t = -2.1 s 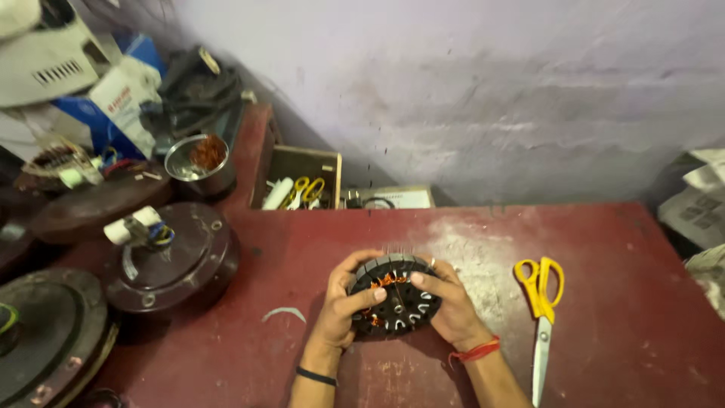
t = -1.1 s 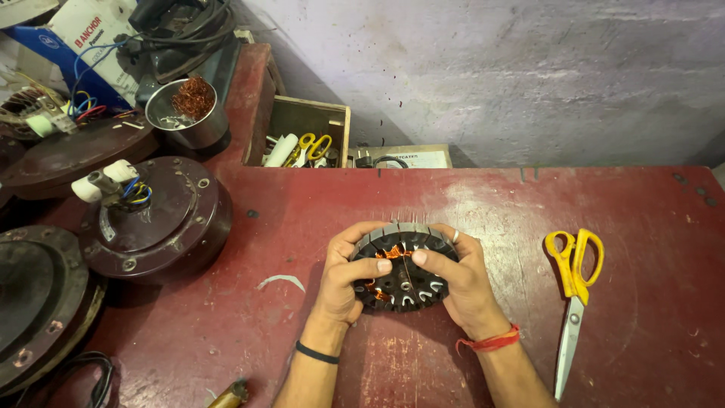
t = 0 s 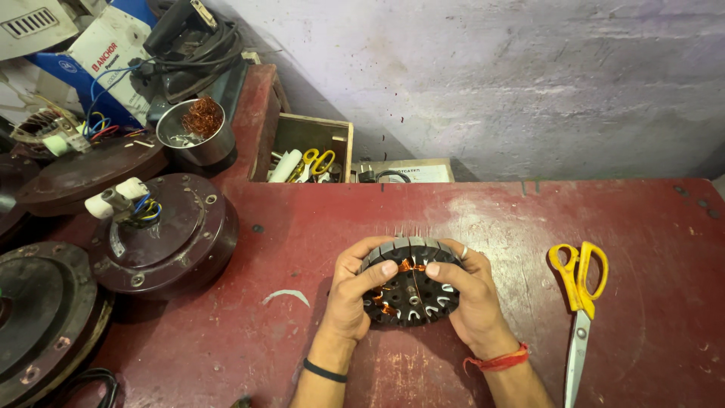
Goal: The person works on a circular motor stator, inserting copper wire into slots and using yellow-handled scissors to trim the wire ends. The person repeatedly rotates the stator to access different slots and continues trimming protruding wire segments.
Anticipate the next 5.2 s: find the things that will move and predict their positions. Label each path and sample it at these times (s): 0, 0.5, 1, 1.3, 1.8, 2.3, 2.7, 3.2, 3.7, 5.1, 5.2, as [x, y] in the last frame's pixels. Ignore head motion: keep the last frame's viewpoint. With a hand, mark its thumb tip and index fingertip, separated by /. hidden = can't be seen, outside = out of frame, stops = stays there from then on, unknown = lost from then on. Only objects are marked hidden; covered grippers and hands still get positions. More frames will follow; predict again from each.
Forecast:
thin copper wire strand: [417, 288] [416, 288] [416, 285] [417, 286] [428, 293] [440, 341] [422, 310] [429, 300] [437, 290] hidden hidden
left hand: [392, 267]/[397, 244] [383, 257]/[396, 242] [390, 265]/[397, 243] [389, 265]/[398, 244] [391, 261]/[403, 237] [386, 260]/[398, 238] [386, 263]/[398, 241] [389, 261]/[400, 241] [389, 262]/[401, 243] [429, 268]/[426, 240] [428, 269]/[425, 241]
right hand: [433, 268]/[423, 250] [433, 268]/[423, 251] [433, 267]/[423, 249] [433, 266]/[423, 248] [440, 265]/[426, 244] [440, 267]/[438, 238] [417, 297]/[412, 275] [445, 357]/[437, 344] [468, 293]/[464, 281] [450, 349]/[459, 342] [437, 365]/[442, 356]

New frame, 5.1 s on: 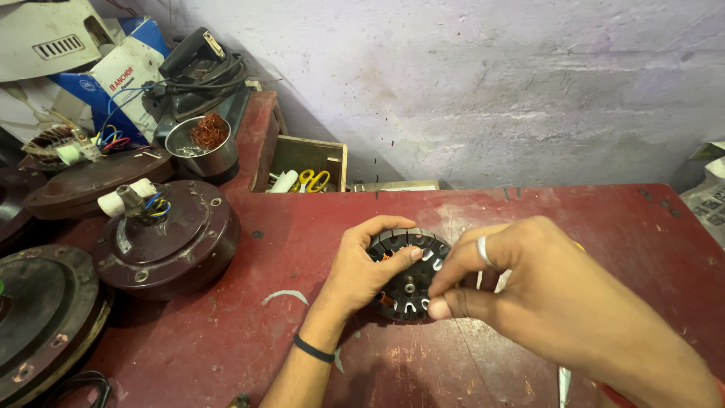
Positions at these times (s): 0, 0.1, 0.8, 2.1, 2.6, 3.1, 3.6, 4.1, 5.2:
thin copper wire strand: hidden hidden [441, 227] [418, 233] [426, 287] [412, 280] [394, 294] [414, 273] [374, 314]
left hand: [418, 254]/[415, 230] [418, 253]/[414, 231] [424, 267]/[414, 231] [420, 261]/[413, 229] [407, 260]/[414, 227] [395, 243]/[405, 241] [404, 238]/[413, 232] [411, 237]/[417, 232] [417, 260]/[411, 240]
right hand: [439, 311]/[447, 307] [427, 318]/[432, 313] [444, 209]/[441, 202] [412, 223]/[405, 215] [414, 258]/[417, 215] [420, 296]/[422, 293] [350, 388]/[360, 377] [380, 360]/[413, 348] [380, 374]/[371, 367]

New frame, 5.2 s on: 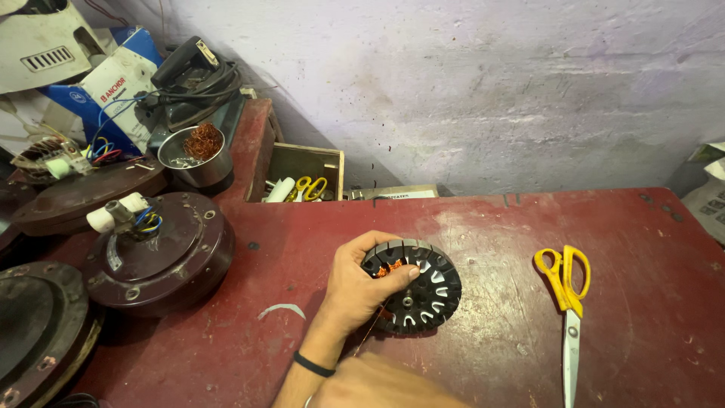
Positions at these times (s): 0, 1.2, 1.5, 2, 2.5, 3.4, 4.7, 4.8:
thin copper wire strand: [372, 329] [435, 277] [451, 263] [433, 250] [445, 259] [417, 302] [414, 295] [416, 293]
left hand: [415, 271]/[408, 250] [416, 274]/[410, 249] [418, 278]/[409, 250] [417, 278]/[408, 251] [417, 277]/[408, 250] [418, 279]/[412, 231] [377, 273]/[408, 251] [377, 273]/[408, 251]
right hand: [379, 392]/[371, 384] [437, 294]/[438, 290] [435, 240]/[432, 227] [439, 231]/[434, 221] [442, 229]/[441, 220] [405, 259]/[408, 245] [417, 234]/[414, 233] [413, 231]/[418, 230]

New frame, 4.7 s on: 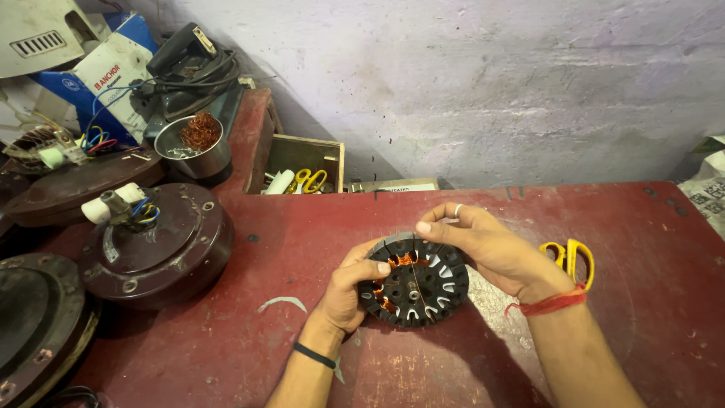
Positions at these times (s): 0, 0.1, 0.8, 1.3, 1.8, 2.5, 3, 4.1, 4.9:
thin copper wire strand: [420, 290] [422, 288] [402, 284] [402, 282] [401, 287] hidden hidden [432, 267] [434, 267]
right hand: [425, 228]/[420, 228] [420, 225]/[425, 225] [411, 360]/[412, 354] [366, 368]/[371, 357] [379, 368]/[378, 357] outside [510, 301]/[459, 281] [439, 270]/[433, 260] outside

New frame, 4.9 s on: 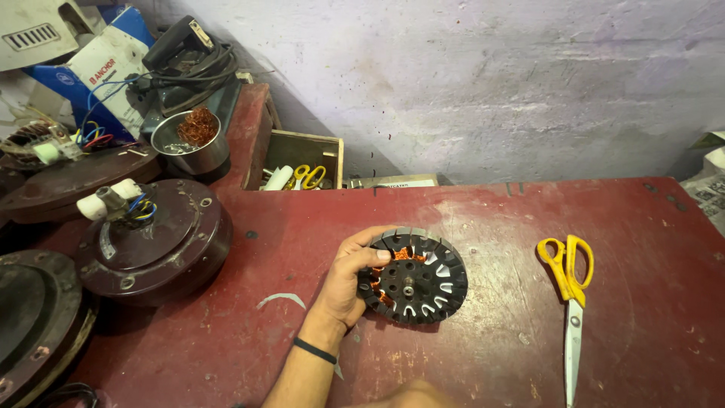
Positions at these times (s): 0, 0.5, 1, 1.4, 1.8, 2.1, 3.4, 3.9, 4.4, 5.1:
thin copper wire strand: [433, 259] [434, 259] [424, 235] [432, 241] [440, 246] [445, 250] [460, 246] [484, 259] [483, 255] [482, 250]
left hand: [384, 256]/[404, 234] [383, 254]/[403, 233] [386, 252]/[406, 233] [384, 253]/[404, 233] [384, 255]/[405, 233] [384, 255]/[405, 233] [384, 248]/[410, 231] [384, 247]/[417, 233] [417, 260]/[413, 234] [429, 260]/[404, 230]
right hand: outside [463, 250]/[466, 247] [438, 202]/[429, 191] [436, 227]/[456, 196] [450, 275]/[455, 264] [457, 247]/[452, 240] [428, 243]/[424, 241] [439, 236]/[429, 236] [436, 238]/[428, 237] [447, 233]/[440, 227]

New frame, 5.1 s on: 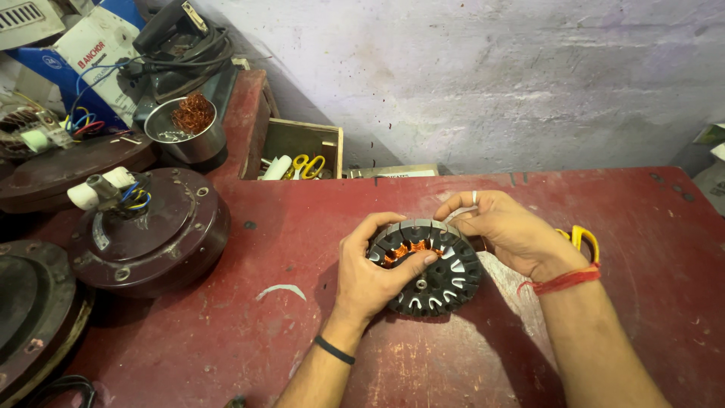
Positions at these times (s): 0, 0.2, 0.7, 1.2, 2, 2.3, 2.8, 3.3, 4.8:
thin copper wire strand: [487, 245] [480, 242] [462, 235] [442, 226] [452, 237] [453, 229] [438, 256] [425, 237] [445, 230]
left hand: [433, 256]/[408, 224] [434, 257]/[412, 230] [434, 257]/[418, 237] [433, 254]/[417, 239] [432, 254]/[418, 241] [432, 255]/[417, 241] [428, 257]/[417, 226] [393, 239]/[406, 211] [423, 259]/[418, 231]
right hand: [451, 227]/[444, 221] [445, 225]/[437, 223] [436, 218]/[427, 219] [447, 203]/[444, 203] [467, 221]/[463, 219] [471, 204]/[464, 206] [447, 263]/[463, 278] [427, 256]/[449, 276] [450, 236]/[443, 217]

